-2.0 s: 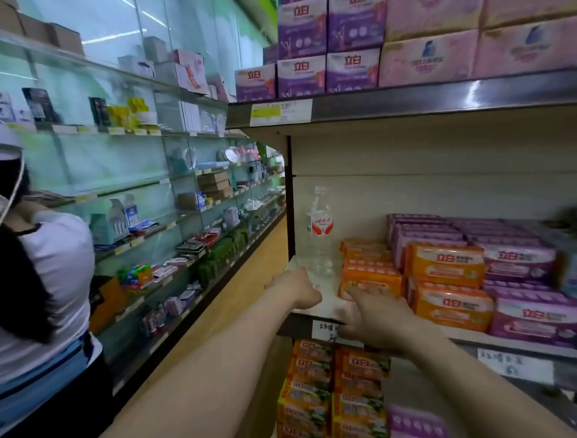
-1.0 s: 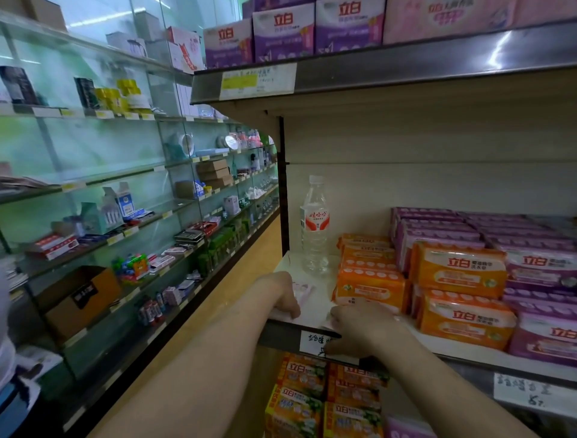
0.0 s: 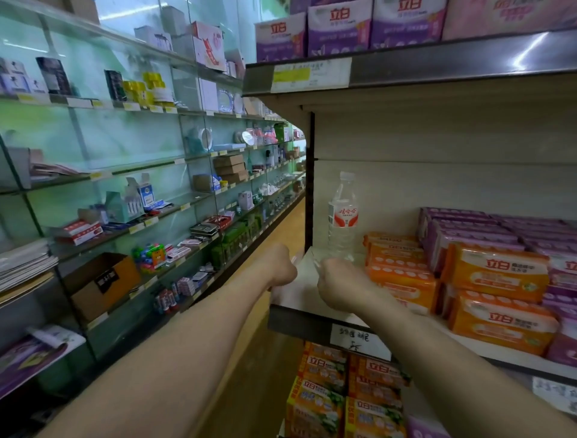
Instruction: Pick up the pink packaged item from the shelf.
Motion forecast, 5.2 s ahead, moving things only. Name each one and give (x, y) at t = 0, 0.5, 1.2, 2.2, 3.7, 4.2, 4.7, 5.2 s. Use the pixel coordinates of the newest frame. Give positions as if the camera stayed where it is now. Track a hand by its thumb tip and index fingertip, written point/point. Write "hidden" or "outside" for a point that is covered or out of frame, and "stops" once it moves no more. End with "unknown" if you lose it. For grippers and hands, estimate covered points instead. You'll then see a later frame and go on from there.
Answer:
pink packaged notepad: (290, 264) (208, 240) (154, 221) hidden hidden (264, 148) (266, 147) (267, 142)
pink packaged notepad: (317, 266) (206, 218) (162, 215) (221, 175) (274, 152) (272, 148) (272, 147) (274, 142)
left hand: (283, 270)/(283, 270) (205, 230)/(211, 237) (151, 219)/(144, 218) (203, 174)/(205, 177) (260, 151)/(262, 153) (260, 146)/(262, 147) (260, 144)/(263, 145) (264, 141)/(265, 142)
right hand: (322, 276)/(317, 279) (199, 231)/(201, 231) (167, 222)/(166, 227) (226, 179)/(225, 178) (279, 153)/(276, 154) (276, 150)/(274, 150) (275, 148)/(273, 149) (277, 142)/(275, 144)

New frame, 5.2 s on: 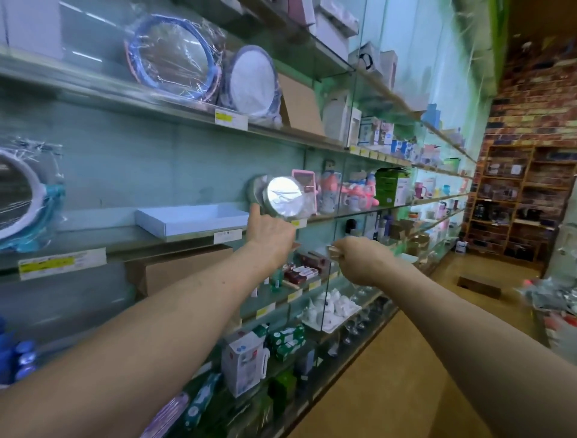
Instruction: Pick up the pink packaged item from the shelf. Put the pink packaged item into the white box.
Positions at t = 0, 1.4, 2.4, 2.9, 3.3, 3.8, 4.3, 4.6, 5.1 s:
pink packaged notepad: (294, 246) (215, 182) (216, 204) (215, 205) (227, 199) (229, 199) (217, 202) (214, 197) (214, 197)
pink packaged notepad: (334, 250) (212, 202) (197, 223) (196, 224) (200, 224) (200, 219) (199, 221) (193, 209) (179, 214)
left hand: (285, 237)/(280, 243) (165, 192)/(173, 192) (163, 225)/(168, 228) (181, 227)/(162, 224) (181, 223)/(200, 219) (197, 228)/(193, 225) (185, 226)/(173, 226) (184, 198)/(175, 205) (171, 208)/(173, 200)
right hand: (346, 256)/(339, 261) (221, 191)/(220, 195) (212, 213)/(207, 217) (212, 216)/(204, 219) (208, 215)/(206, 219) (219, 213)/(209, 216) (221, 216)/(208, 219) (218, 206)/(203, 204) (215, 212)/(210, 197)

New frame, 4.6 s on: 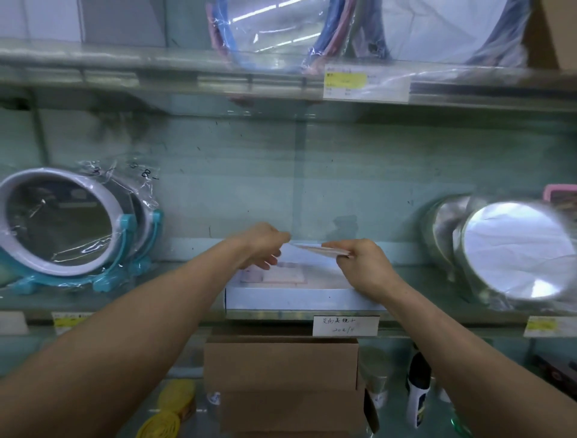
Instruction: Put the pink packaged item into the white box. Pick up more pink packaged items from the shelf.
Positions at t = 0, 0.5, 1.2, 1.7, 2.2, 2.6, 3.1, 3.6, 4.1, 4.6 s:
pink packaged notepad: (320, 249) (297, 255) (287, 263) (291, 274) (285, 274) (288, 278) (272, 272) (291, 267) (291, 267) hidden
left hand: (292, 236)/(283, 245) (267, 253)/(275, 240) (269, 237)/(270, 235) (270, 273)/(278, 271) (256, 273)/(261, 266) (271, 270)/(274, 266) (262, 255)/(256, 254) (140, 266)/(136, 260) outside outside
right hand: (345, 258)/(321, 250) (332, 271)/(335, 239) (297, 257)/(299, 264) (322, 269)/(305, 267) (315, 269)/(297, 266) (312, 274)/(291, 272) (294, 267)/(288, 275) (182, 272)/(175, 274) outside outside

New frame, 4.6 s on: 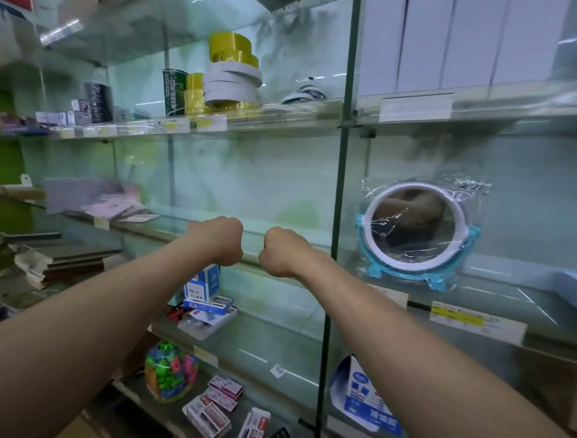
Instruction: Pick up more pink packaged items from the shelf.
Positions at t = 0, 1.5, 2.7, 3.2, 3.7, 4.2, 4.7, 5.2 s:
pink packaged notepad: (113, 208) (113, 208) (118, 201) (122, 203) (125, 204) (133, 198) (145, 214) (149, 222)
pink packaged notepad: (139, 218) hidden (125, 211) (122, 209) (115, 203) (117, 199) (112, 203) (85, 218)
left hand: (233, 246)/(235, 231) (137, 213)/(143, 207) (131, 212)/(126, 197) (130, 217)/(125, 204) (136, 208)/(129, 201) (139, 198)/(142, 193) (163, 213)/(160, 213) (166, 228)/(166, 228)
right hand: (274, 254)/(274, 255) (155, 212)/(155, 214) (133, 217)/(150, 217) (131, 220)/(144, 218) (138, 211)/(142, 213) (149, 208)/(153, 208) (168, 212)/(164, 213) (164, 232)/(170, 230)

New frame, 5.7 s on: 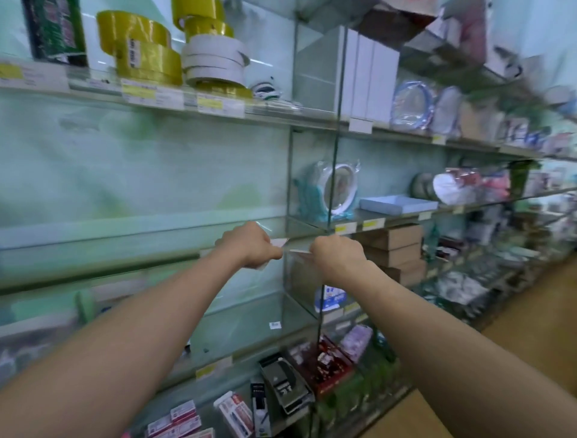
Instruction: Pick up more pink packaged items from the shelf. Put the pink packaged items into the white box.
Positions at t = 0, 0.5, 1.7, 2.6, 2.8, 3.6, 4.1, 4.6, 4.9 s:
pink packaged notepad: (272, 247) (424, 266) (556, 233) (475, 191) (467, 184) (431, 185) (422, 190) (410, 196) (416, 198)
pink packaged notepad: (301, 255) (429, 276) (543, 240) (451, 197) (440, 191) (406, 190) (402, 197) stops
left hand: (279, 254)/(265, 261) (407, 269)/(390, 277) (528, 238)/(511, 243) (440, 194)/(434, 195) (430, 191)/(425, 192) (396, 183)/(396, 190) (384, 193)/(389, 195) (376, 194)/(369, 189) (381, 207)/(382, 201)
right hand: (321, 254)/(314, 248) (449, 279)/(449, 282) (561, 244)/(567, 247) (464, 197)/(457, 195) (453, 190)/(445, 191) (410, 188)/(412, 191) (405, 190)/(403, 193) stops

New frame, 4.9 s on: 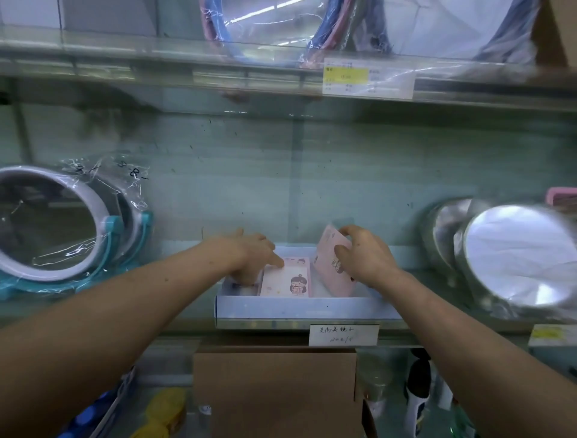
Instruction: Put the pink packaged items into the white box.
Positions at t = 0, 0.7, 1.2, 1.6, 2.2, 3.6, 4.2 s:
pink packaged notepad: (286, 278) (274, 253) (278, 271) (260, 280) (260, 280) (260, 280) hidden
pink packaged notepad: (334, 261) (343, 260) (333, 257) (303, 262) (301, 252) (275, 273) hidden
left hand: (249, 275)/(284, 258) (273, 226)/(265, 235) (276, 260)/(277, 263) (307, 246)/(311, 251) (286, 239)/(285, 229) (258, 270)/(261, 270) (195, 260)/(194, 249)
right hand: (344, 246)/(339, 238) (352, 243)/(348, 236) (347, 241)/(337, 244) (305, 242)/(299, 251) (330, 243)/(327, 236) (294, 270)/(289, 276) (235, 269)/(230, 277)

